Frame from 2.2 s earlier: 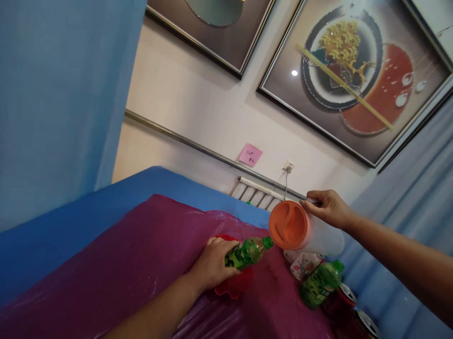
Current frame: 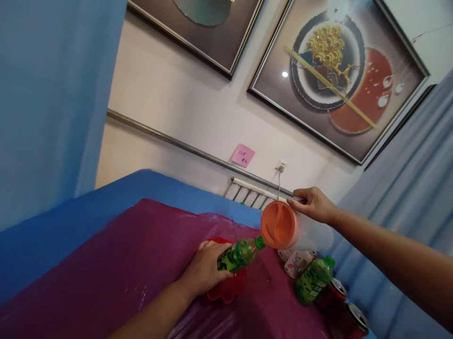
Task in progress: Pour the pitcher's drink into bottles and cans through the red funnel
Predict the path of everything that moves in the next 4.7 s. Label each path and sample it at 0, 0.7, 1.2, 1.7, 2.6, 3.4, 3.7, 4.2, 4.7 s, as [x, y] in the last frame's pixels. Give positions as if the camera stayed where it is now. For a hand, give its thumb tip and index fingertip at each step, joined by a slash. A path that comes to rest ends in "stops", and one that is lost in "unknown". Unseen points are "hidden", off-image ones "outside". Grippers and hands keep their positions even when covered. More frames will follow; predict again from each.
clear pitcher with orange lid: [297, 231] [297, 231] [299, 234] [295, 232] [284, 230] [290, 240] [283, 253] [280, 253] [279, 249]
green plastic bottle: [239, 255] [239, 255] [239, 256] [239, 255] [239, 255] [237, 254] [234, 251] [234, 247] [231, 244]
left hand: [231, 276]/[235, 249] [230, 277]/[235, 250] [231, 279]/[234, 250] [231, 279]/[234, 251] [232, 281]/[234, 253] [231, 276]/[232, 248] [229, 268]/[233, 243] [229, 261]/[230, 237] [229, 257]/[227, 235]
right hand: [287, 202]/[305, 205] [286, 200]/[304, 205] [285, 201]/[302, 206] [286, 201]/[305, 206] [292, 208]/[308, 216] [300, 209]/[313, 222] [310, 226]/[310, 240] [314, 243]/[309, 257] unknown

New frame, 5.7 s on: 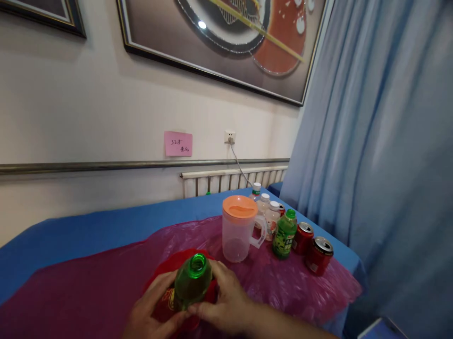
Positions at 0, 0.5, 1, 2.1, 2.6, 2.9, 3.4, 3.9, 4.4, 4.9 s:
green plastic bottle: [191, 282] [263, 264] [311, 255] [304, 258] stops
left hand: [191, 306]/[186, 274] [165, 282]/[161, 261] [162, 271]/[161, 260] [143, 275]/[139, 269] [123, 271]/[118, 266] [106, 287]/[105, 284] [124, 270]/[27, 252] [116, 247]/[48, 230] [122, 252]/[61, 233] [100, 284]/[87, 267]
right hand: [185, 320]/[190, 265] [259, 277]/[266, 252] [300, 258]/[308, 249] [304, 288]/[307, 276] [272, 323]/[270, 322] unknown

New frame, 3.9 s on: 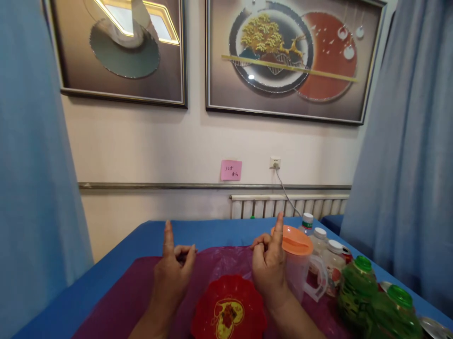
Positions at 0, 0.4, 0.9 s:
left hand: [196, 244]/[166, 222] [199, 249]/[171, 226] [179, 272]/[172, 256]
right hand: [263, 243]/[280, 214] [262, 247]/[280, 217] [265, 327]/[252, 298]

